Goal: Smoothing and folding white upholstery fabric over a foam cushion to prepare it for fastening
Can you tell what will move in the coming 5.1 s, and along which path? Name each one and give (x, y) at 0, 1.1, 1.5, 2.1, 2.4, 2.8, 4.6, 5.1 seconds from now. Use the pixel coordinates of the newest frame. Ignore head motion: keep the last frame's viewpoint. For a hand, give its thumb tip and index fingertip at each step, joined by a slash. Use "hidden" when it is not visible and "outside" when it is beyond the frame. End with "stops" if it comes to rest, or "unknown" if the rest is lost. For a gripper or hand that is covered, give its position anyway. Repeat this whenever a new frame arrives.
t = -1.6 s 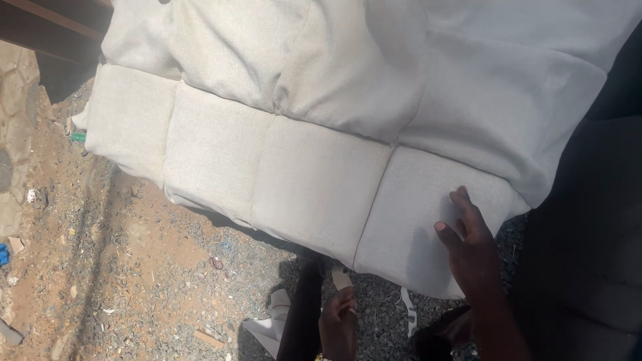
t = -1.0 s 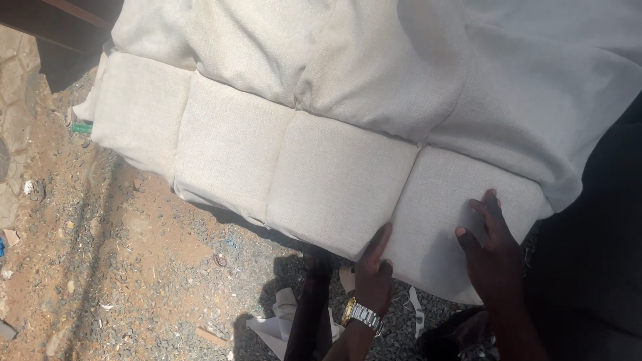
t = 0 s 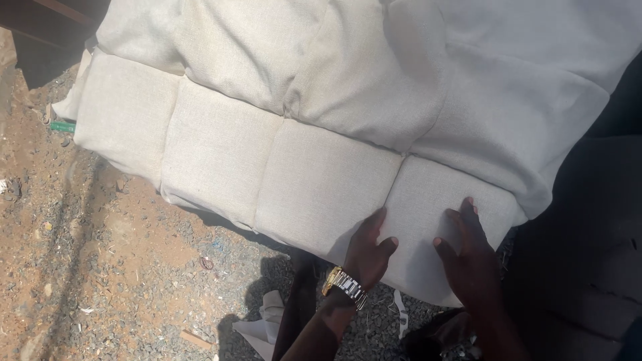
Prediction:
white upholstery fabric cover: (351, 115) (351, 115) (351, 115) (351, 115) (351, 115) (351, 115) (348, 68) (322, 95)
left hand: (389, 241)/(379, 210) (277, 205)/(259, 185) (329, 223)/(284, 194) (372, 257)/(359, 206) (240, 159)/(228, 117) (292, 81)/(277, 20) unknown
right hand: (435, 238)/(451, 212) (431, 241)/(451, 208) (431, 243)/(465, 201) (271, 197)/(275, 155) (358, 43)/(386, 8) (360, 46)/(386, 4) outside unknown

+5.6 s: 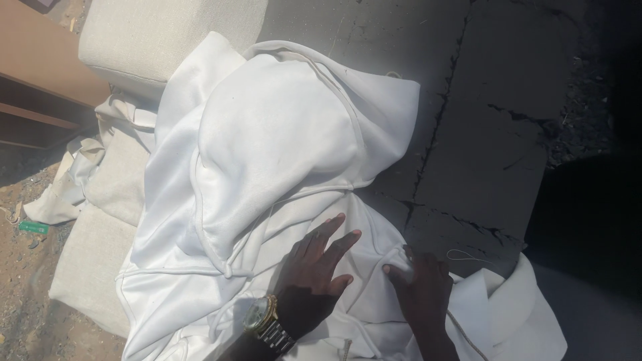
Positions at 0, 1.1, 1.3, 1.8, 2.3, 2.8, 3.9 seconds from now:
white upholstery fabric cover: (281, 226) (277, 252) (264, 248) (273, 241) (282, 231) (275, 228) (342, 269)
left hand: (353, 287)/(359, 237) (265, 313)/(260, 281) (346, 240)/(343, 218) (390, 186)/(388, 185) (389, 199)/(395, 181) (390, 213)/(402, 205) (398, 200)/(398, 199)
right hand: (389, 268)/(410, 251) (416, 212)/(414, 210) (414, 214)/(413, 210) (418, 196)/(420, 198) (420, 202)/(417, 196) (419, 203)/(415, 204) outside/(510, 358)

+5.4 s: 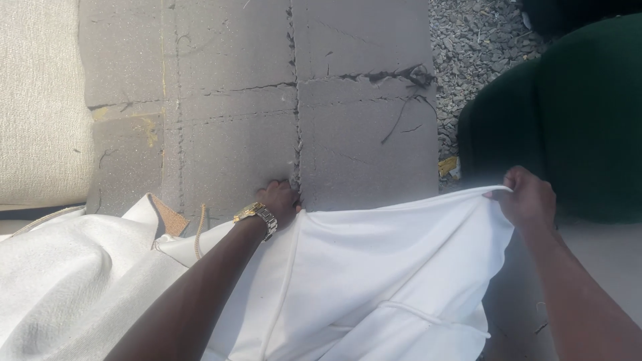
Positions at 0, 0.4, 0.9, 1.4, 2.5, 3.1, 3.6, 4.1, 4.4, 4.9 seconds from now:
white upholstery fabric cover: (266, 291) (255, 287) (202, 285) (191, 286) (225, 294) (227, 282) (223, 280) (217, 284) (224, 283) (220, 288)
left hand: (299, 203)/(296, 200) (299, 202)/(295, 199) (281, 223)/(295, 210) (292, 218)/(294, 212) (349, 226)/(356, 214) (354, 207)/(358, 202) (351, 209)/(354, 208) (339, 243)/(349, 215) (355, 234)/(350, 222) (318, 237)/(322, 220)
right hand: (483, 195)/(491, 190) (369, 197)/(366, 184) (308, 249)/(301, 210) (310, 250)/(295, 218) (397, 223)/(399, 218) (406, 203)/(404, 207) (409, 203)/(409, 200) (366, 253)/(360, 217) (368, 239)/(358, 223) (336, 253)/(325, 219)

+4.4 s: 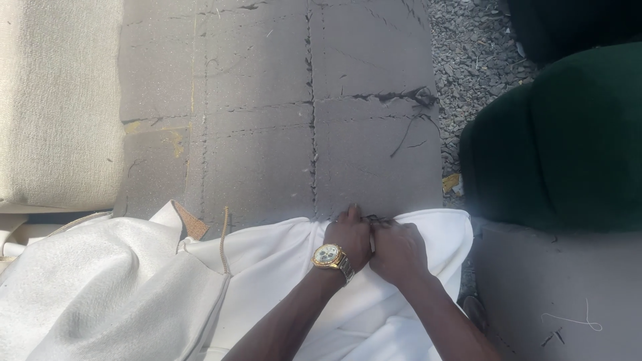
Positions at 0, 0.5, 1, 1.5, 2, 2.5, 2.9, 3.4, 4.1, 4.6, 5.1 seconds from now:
white upholstery fabric cover: (246, 291) (242, 295) (241, 286) (264, 284) (287, 287) (288, 284) (305, 271) (317, 260) (394, 281) (344, 284) (361, 283)
left hand: (369, 248)/(365, 236) (335, 249)/(339, 233) (329, 255)/(340, 227) (395, 245)/(406, 228) (409, 265)/(425, 234) (411, 259)/(418, 228) (437, 263)/(442, 228) (443, 259)/(444, 224) (451, 229)/(449, 218) (454, 167)/(448, 150) (455, 165)/(450, 149)
right hand: (383, 252)/(373, 236) (353, 264)/(343, 231) (368, 262)/(355, 231) (400, 252)/(396, 242) (456, 253)/(434, 221) (430, 244)/(419, 231) (443, 261)/(435, 231) (463, 258)/(450, 220) (464, 251)/(454, 226) (443, 273)/(440, 282) (478, 294)/(480, 307)

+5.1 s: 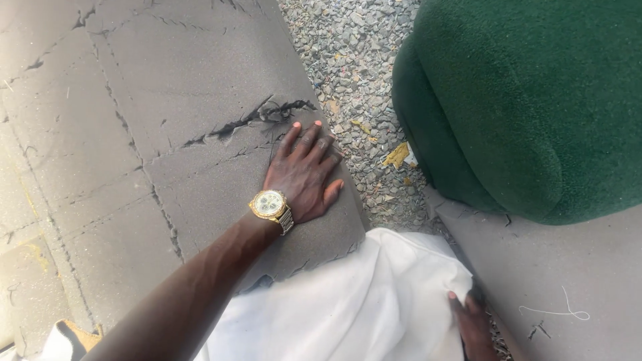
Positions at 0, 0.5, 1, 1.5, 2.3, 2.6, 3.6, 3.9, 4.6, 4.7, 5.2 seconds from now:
white upholstery fabric cover: (321, 311) (320, 314) (333, 317) (335, 310) (328, 305) (325, 304) (319, 306) (322, 301) (325, 299) stops
right hand: (448, 289)/(458, 296) (403, 215)/(413, 208) (421, 219)/(426, 226) (374, 207)/(383, 205) (373, 238)/(373, 237) (377, 236)/(374, 239) (372, 246)/(366, 235) (371, 258)/(348, 233) (355, 248)/(347, 226) (356, 247)/(347, 234) (354, 222)/(343, 217)

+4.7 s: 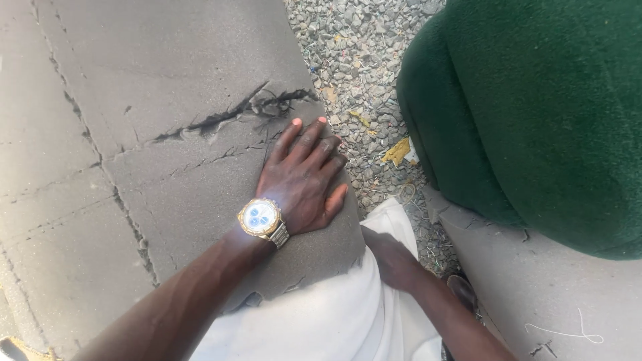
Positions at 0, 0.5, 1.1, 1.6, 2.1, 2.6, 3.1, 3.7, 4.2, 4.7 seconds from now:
white upholstery fabric cover: (321, 321) (323, 318) (335, 319) (337, 316) (333, 323) (333, 320) (327, 317) (326, 314) (330, 309) (331, 309)
right hand: (355, 256)/(344, 239) (354, 228)/(341, 219) (367, 209)/(364, 207) (373, 217)/(371, 225) (375, 226)/(368, 227) (357, 191)/(361, 200) (357, 232)/(353, 221) (359, 239)/(351, 228) (351, 235)/(340, 234) (350, 234)/(345, 210)

